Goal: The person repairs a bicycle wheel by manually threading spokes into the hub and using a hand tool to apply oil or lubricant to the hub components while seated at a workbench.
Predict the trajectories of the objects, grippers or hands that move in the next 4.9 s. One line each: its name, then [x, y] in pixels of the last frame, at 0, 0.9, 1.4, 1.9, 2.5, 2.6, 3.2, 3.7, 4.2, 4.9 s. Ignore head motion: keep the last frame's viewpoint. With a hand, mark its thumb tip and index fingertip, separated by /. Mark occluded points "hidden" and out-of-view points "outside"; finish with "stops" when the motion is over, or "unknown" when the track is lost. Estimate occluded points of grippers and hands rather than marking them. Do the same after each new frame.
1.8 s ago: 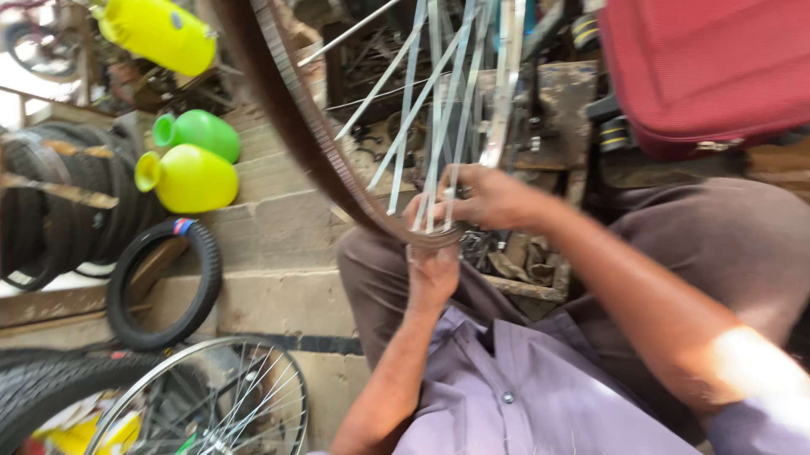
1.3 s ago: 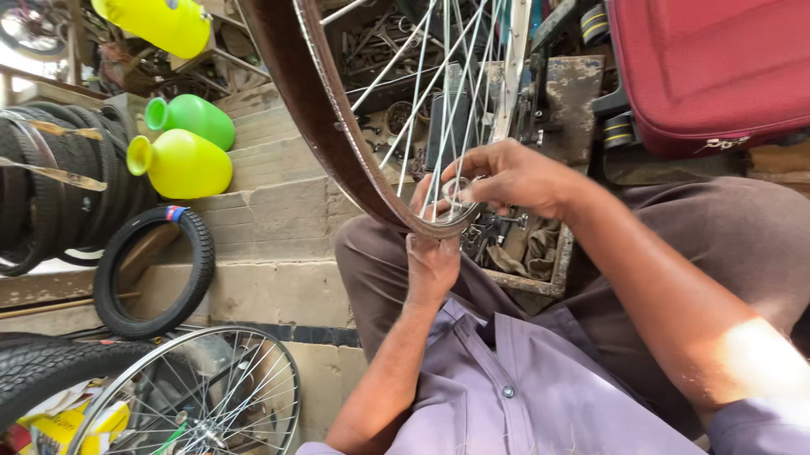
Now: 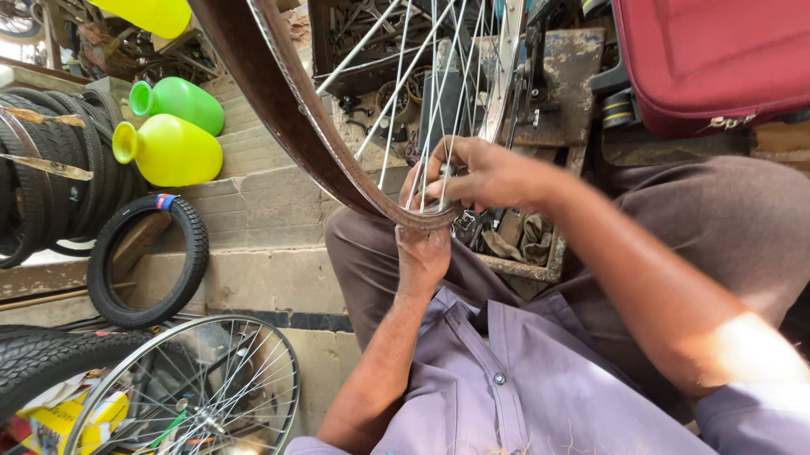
rusty-rimmed spoked bicycle wheel: [377, 95] [380, 73] [378, 46] [387, 27] [430, 58] [428, 65] [405, 104] [391, 100] stops
small round metal spoke wrench: [448, 177] [444, 178] [437, 172] [437, 172] [458, 173] [450, 174] [452, 183] [456, 149] [449, 172] [447, 166]
left hand: [447, 207]/[423, 173] [449, 210]/[440, 189] [444, 201]/[431, 175] [437, 204]/[443, 184] [447, 205]/[429, 177] [450, 201]/[435, 178] [452, 206]/[421, 171] [450, 203]/[432, 173] [455, 204]/[431, 169] [452, 204]/[426, 168]
right hand: [435, 192]/[432, 174] [450, 179]/[432, 154] [440, 176]/[422, 161] [431, 177]/[429, 167] [462, 177]/[446, 166] [444, 178]/[437, 169] [463, 192]/[451, 162] [458, 147]/[445, 131] [453, 180]/[459, 159] [455, 179]/[457, 151]

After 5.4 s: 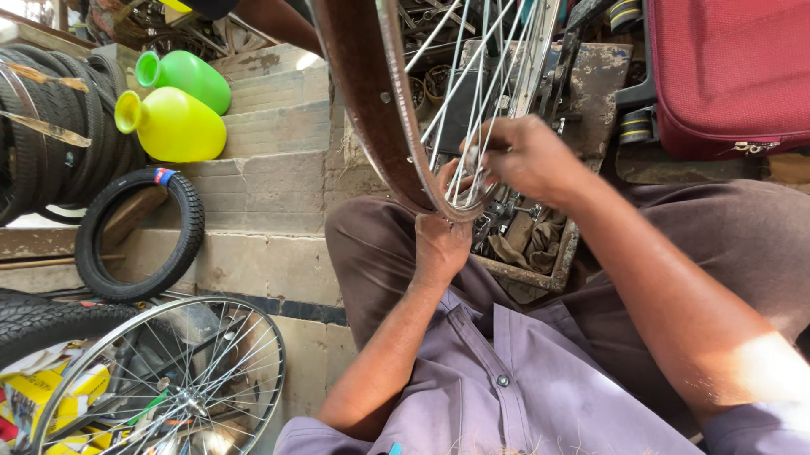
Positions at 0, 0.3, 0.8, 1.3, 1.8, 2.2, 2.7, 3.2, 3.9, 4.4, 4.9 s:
rusty-rimmed spoked bicycle wheel: [437, 95] [440, 101] [436, 95] [448, 82] [447, 89] [456, 79] [461, 81] [460, 77] [463, 62] [444, 17] [445, 18]
small round metal spoke wrench: [472, 161] [480, 170] [475, 154] [477, 166] [481, 163] [483, 157] [474, 169] [480, 150] [471, 178] [467, 172] [460, 170]
left hand: [477, 202]/[455, 165] [471, 207]/[472, 180] [475, 198]/[451, 161] [471, 204]/[474, 191] [470, 202]/[470, 180] [472, 202]/[456, 170] [472, 203]/[455, 170] [477, 203]/[457, 168] [467, 200]/[457, 166] [465, 210]/[465, 189] [466, 203]/[465, 189]
right hand: [479, 162]/[472, 148] [484, 179]/[492, 159] [485, 158]/[476, 142] [482, 172]/[472, 158] [475, 179]/[488, 149] [482, 156]/[480, 135] [473, 158]/[470, 156] [488, 154]/[482, 140] [466, 160]/[463, 167] [468, 152]/[467, 161] [461, 161]/[477, 164]

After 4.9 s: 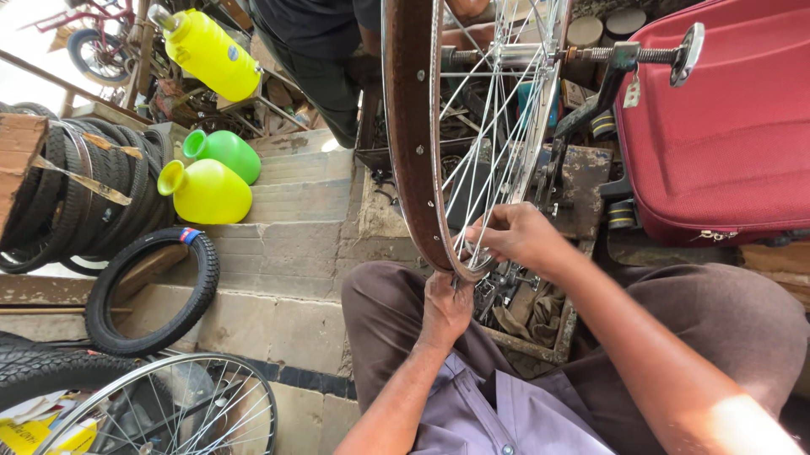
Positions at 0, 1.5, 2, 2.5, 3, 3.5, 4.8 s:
rusty-rimmed spoked bicycle wheel: [466, 133] [463, 173] [455, 176] [455, 176] [455, 176] [455, 176] [479, 139]
small round metal spoke wrench: [468, 243] [500, 233] [489, 245] [487, 242] [486, 238] [484, 235] hidden
left hand: [472, 272]/[472, 259] [477, 276]/[461, 246] [294, 287]/[269, 274] outside/[168, 449] [136, 445]/[180, 430] [118, 386]/[157, 376] [440, 267]/[423, 231]
right hand: [469, 235]/[484, 239] [503, 235]/[496, 215] [487, 242]/[488, 240] [476, 246]/[472, 247] [517, 232]/[504, 227] [483, 232]/[492, 223] [479, 240]/[479, 228]

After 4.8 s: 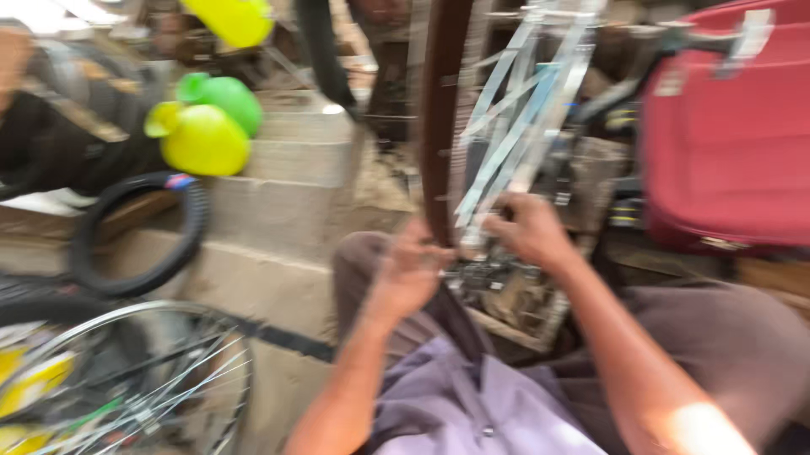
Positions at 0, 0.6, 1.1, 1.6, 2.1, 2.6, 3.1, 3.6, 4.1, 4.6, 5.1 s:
rusty-rimmed spoked bicycle wheel: [500, 114] [491, 154] [478, 150] [458, 155] [448, 153] [477, 142] [484, 140] [484, 141] [503, 129] [506, 113] [501, 145]
small round metal spoke wrench: hidden [480, 245] [502, 209] [486, 223] [496, 227] [475, 223] [472, 235] [476, 232] [476, 235] stops
left hand: [443, 242]/[429, 204] [233, 108]/[284, 96] [468, 258]/[467, 230] [465, 250]/[483, 238] [466, 248]/[470, 227] [460, 255]/[465, 249] [461, 253]/[464, 240] [458, 251]/[459, 243] [460, 254]/[466, 246] [457, 249]/[450, 218] [343, 202]/[338, 187]
right hand: [482, 220]/[483, 208] [481, 241]/[476, 225] [507, 206]/[505, 193] [491, 224]/[483, 209] [507, 221]/[500, 207] [475, 213]/[471, 214] [473, 221]/[471, 210] [463, 233]/[461, 204] [475, 218]/[477, 206] [479, 218]/[490, 212] [481, 231]/[479, 217]

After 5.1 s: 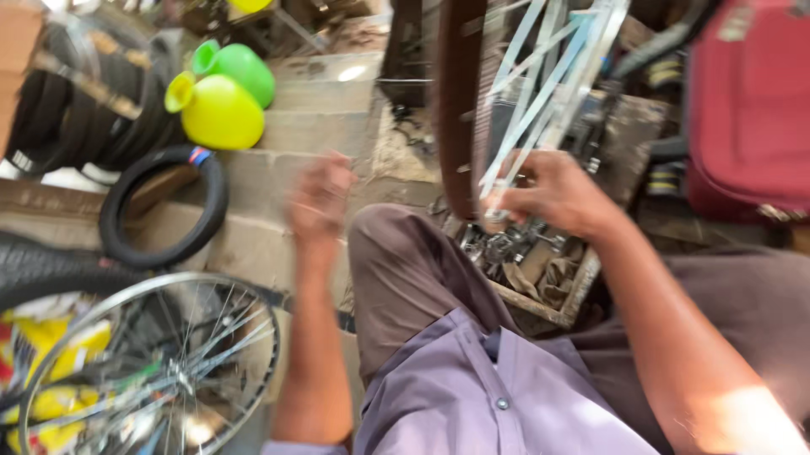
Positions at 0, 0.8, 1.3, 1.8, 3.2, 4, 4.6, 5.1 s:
rusty-rimmed spoked bicycle wheel: [519, 101] [471, 107] [468, 111] [463, 111] [459, 106] [482, 112] [459, 101] [474, 95]
small round metal spoke wrench: [494, 209] [517, 180] [489, 197] [491, 199] [506, 186] [504, 201] [499, 189] [510, 193]
left hand: [347, 174]/[342, 158] [484, 228]/[494, 209] [480, 230]/[491, 217] [480, 227]/[486, 204] [487, 221]/[489, 202] [488, 225]/[493, 212] [488, 222]/[489, 202] [489, 222]/[477, 189]
right hand: [496, 200]/[494, 184] [516, 173]/[516, 155] [495, 184]/[486, 184] [499, 196]/[492, 180] [497, 184]/[505, 189] [507, 202]/[502, 175] [503, 184]/[498, 168] [509, 193]/[495, 180]

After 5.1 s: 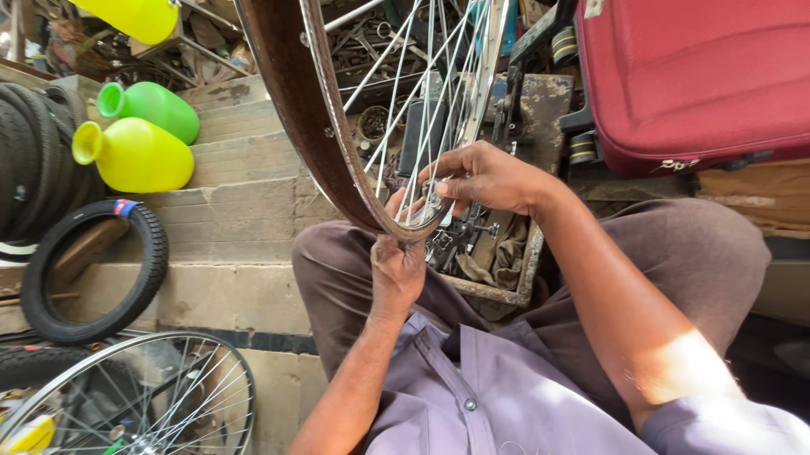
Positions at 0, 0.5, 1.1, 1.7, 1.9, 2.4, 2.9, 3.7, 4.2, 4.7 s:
rusty-rimmed spoked bicycle wheel: [380, 104] [387, 101] [405, 129] [414, 132] [404, 132] stops
small round metal spoke wrench: [437, 192] [429, 196] [438, 184] [433, 191] [430, 202] [438, 189] [448, 175] [442, 193] [437, 186] [456, 171]
left hand: [422, 224]/[405, 193] [420, 227]/[396, 192] [429, 228]/[423, 206] [432, 227]/[427, 216] [430, 228]/[425, 217] [431, 227]/[424, 207] [433, 227]/[427, 205] [432, 226]/[428, 205] [433, 225]/[430, 200] [424, 228]/[434, 206]
right hand: [434, 193]/[422, 182] [423, 198]/[412, 168] [439, 180]/[436, 162] [432, 183]/[449, 162] [418, 182]/[424, 161] [444, 182]/[438, 164] [450, 175]/[444, 159] [440, 184]/[444, 185] [433, 177]/[442, 184] [460, 169]/[457, 153]

